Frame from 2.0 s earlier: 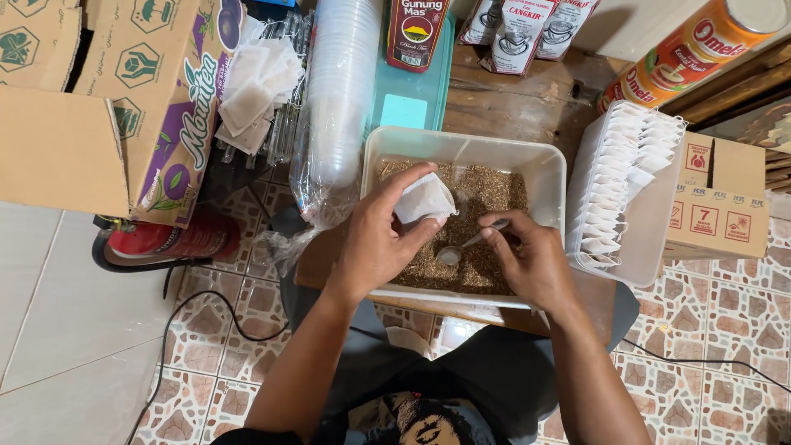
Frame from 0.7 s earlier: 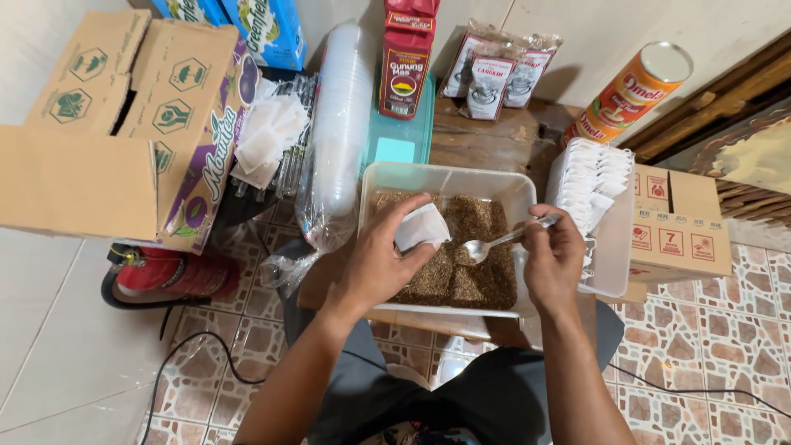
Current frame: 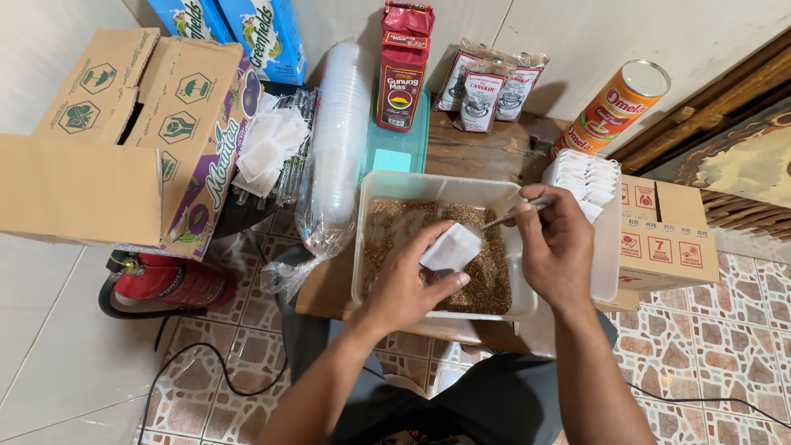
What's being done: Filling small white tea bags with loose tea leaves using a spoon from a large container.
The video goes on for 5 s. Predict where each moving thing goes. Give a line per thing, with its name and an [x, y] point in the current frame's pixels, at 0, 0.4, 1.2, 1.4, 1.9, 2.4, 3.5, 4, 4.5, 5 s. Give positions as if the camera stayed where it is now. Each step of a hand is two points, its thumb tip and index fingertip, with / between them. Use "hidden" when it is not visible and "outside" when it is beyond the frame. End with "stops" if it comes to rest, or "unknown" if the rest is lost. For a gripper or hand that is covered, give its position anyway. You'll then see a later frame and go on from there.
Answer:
small white tea bag: [450, 248] [465, 250] [458, 246] [442, 245] [416, 231] [416, 244] [408, 241] [414, 248] [415, 250] [423, 242]
metal spoon: [504, 219] [512, 225] [503, 229] [494, 225] [529, 224] [454, 259] [474, 254] [502, 225] [472, 216] [483, 224]
left hand: [461, 282]/[453, 227] [457, 272]/[448, 229] [452, 268]/[446, 233] [460, 271]/[439, 213] [424, 251]/[407, 202] [423, 257]/[418, 214] [418, 261]/[406, 213] [422, 264]/[420, 219] [425, 271]/[423, 224] [424, 265]/[423, 233]
right hand: [526, 207]/[525, 191] [530, 218]/[528, 211] [521, 220]/[523, 212] [515, 216]/[520, 211] [567, 212]/[567, 207] [460, 252]/[457, 247] [491, 237]/[483, 226] [523, 207]/[519, 195] [488, 201]/[480, 186] [503, 215]/[496, 207]

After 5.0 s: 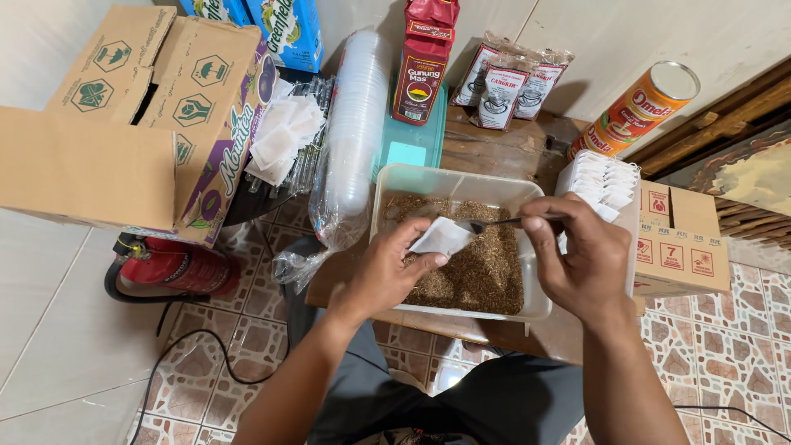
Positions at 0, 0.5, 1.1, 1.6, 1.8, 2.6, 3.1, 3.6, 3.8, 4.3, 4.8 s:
metal spoon: [509, 221] [510, 228] [511, 229] [535, 212] [547, 214] [470, 255] [470, 261] [503, 242] [521, 234] [502, 222] [511, 230]
left hand: [442, 261]/[442, 228] [444, 258]/[443, 226] [449, 258]/[450, 222] [455, 256]/[452, 214] [455, 271]/[442, 218] [446, 261]/[438, 210] [445, 258]/[437, 209] [443, 262]/[440, 213] [442, 266]/[441, 217] [440, 271]/[442, 223] [447, 269]/[446, 221]
right hand: [532, 213]/[525, 205] [533, 225]/[526, 219] [536, 224]/[529, 217] [575, 206]/[573, 199] [580, 205]/[582, 205] [483, 246]/[474, 242] [482, 250]/[473, 243] [520, 227]/[514, 214] [545, 219]/[542, 208] [528, 204]/[522, 191] [537, 224]/[537, 219]

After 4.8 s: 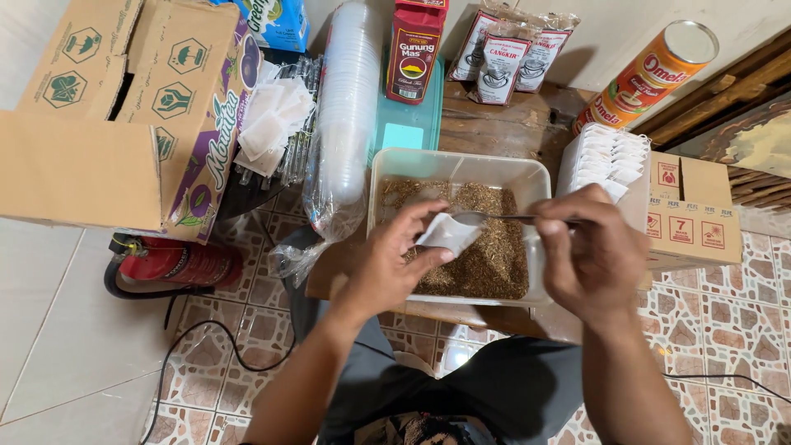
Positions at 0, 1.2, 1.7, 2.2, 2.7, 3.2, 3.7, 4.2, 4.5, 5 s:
small white tea bag: [449, 234] [476, 246] [469, 225] [463, 219] [439, 203] [438, 210] [431, 209] [429, 204] [427, 207] [439, 215]
metal spoon: [513, 219] [543, 239] [534, 222] [533, 209] [542, 188] [473, 222] [468, 236] [476, 236] [502, 223] [509, 180]
left hand: [447, 260]/[444, 210] [474, 266]/[469, 236] [472, 244]/[474, 220] [463, 237]/[463, 208] [457, 237]/[443, 187] [450, 226]/[451, 185] [443, 225]/[445, 184] [447, 227]/[439, 179] [442, 230]/[438, 187] [447, 244]/[445, 189]
right hand: [541, 212]/[541, 206] [574, 242]/[575, 236] [556, 219]/[553, 217] [555, 206]/[547, 197] [584, 178]/[582, 174] [484, 213]/[476, 207] [476, 225]/[467, 219] [488, 221]/[480, 207] [522, 205]/[515, 190] [534, 162]/[530, 145]

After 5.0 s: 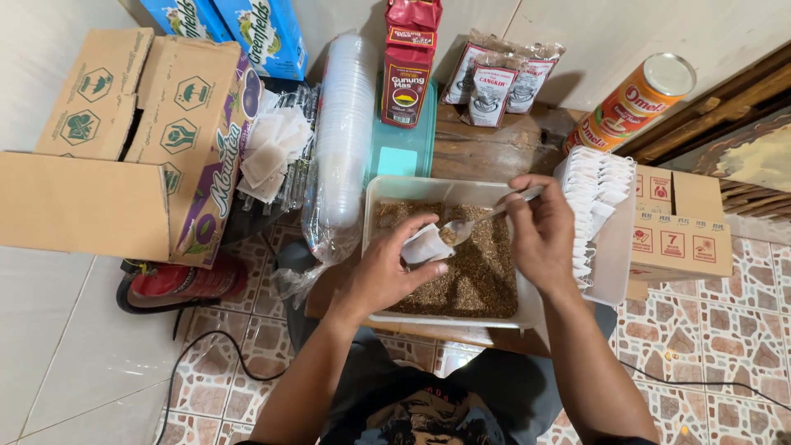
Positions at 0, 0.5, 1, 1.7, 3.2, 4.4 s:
small white tea bag: [426, 245] [439, 236] [437, 234] [419, 226] [425, 239] [434, 244]
metal spoon: [492, 211] [488, 214] [486, 218] [531, 208] [461, 263] [522, 221]
left hand: [434, 272]/[432, 220] [437, 257]/[429, 211] [439, 257]/[430, 216] [433, 253]/[419, 208] [447, 265]/[432, 215] [446, 269]/[440, 221]
right hand: [515, 195]/[511, 180] [506, 205]/[497, 199] [508, 208]/[500, 202] [571, 201]/[571, 193] [472, 251]/[463, 243] [550, 205]/[553, 190]

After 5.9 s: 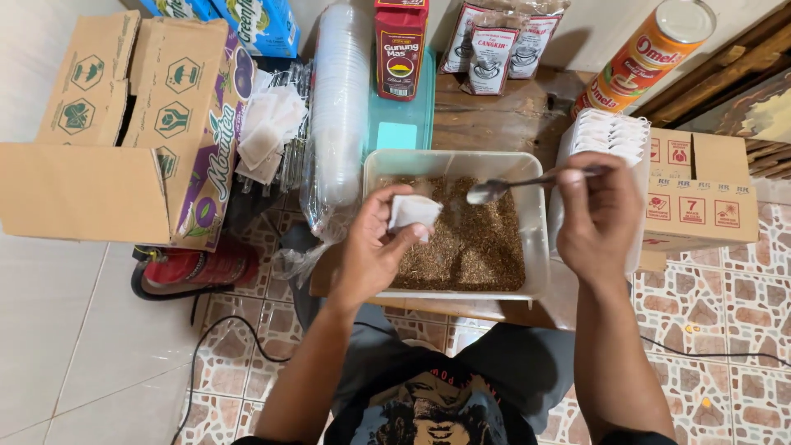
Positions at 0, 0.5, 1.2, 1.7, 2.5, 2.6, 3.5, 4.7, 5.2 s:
small white tea bag: [414, 214] [406, 223] [402, 220] [430, 231] [436, 244] [441, 242] [436, 237] [469, 234] [632, 207]
metal spoon: [531, 182] [458, 240] [478, 227] [512, 186] [489, 222] [482, 225] [523, 259] hidden [506, 237]
left hand: [422, 231]/[410, 193] [428, 242]/[412, 199] [423, 241]/[407, 196] [448, 252]/[434, 207] [446, 260]/[434, 217] [450, 258]/[439, 213] [440, 252]/[422, 207] [471, 261]/[458, 235] [562, 210]/[570, 186]
right hand: [566, 168]/[570, 165] [460, 227]/[453, 222] [487, 212]/[481, 202] [535, 164]/[534, 151] [507, 222]/[502, 217] [494, 228]/[485, 226] [540, 258]/[539, 250] [469, 240]/[476, 239] [625, 226]/[646, 202]

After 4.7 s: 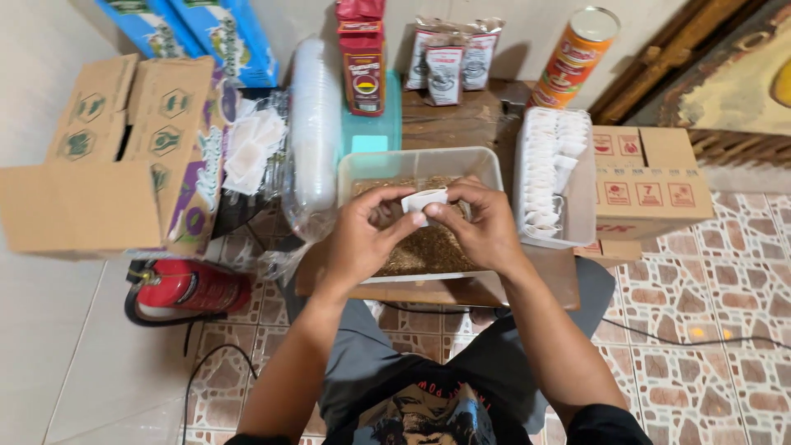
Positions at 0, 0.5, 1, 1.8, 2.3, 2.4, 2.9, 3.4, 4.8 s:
small white tea bag: [424, 203] [566, 173] [577, 180] [571, 176] [562, 167] [562, 167] [563, 167] [564, 162] [563, 159]
left hand: [426, 222]/[415, 204] [499, 173]/[504, 154] [562, 155]/[562, 145] [565, 146]/[563, 145] [561, 143]/[557, 143] [559, 143]/[554, 145] [557, 147]/[552, 146] [552, 142]/[551, 136] [539, 141]/[544, 140]
right hand: [426, 209]/[432, 208] [563, 191]/[576, 168] [578, 188]/[586, 175] [575, 184]/[587, 172] [569, 172]/[572, 160] [567, 173]/[573, 160] [565, 174]/[579, 153] [558, 185]/[589, 138] [552, 188]/[588, 147]

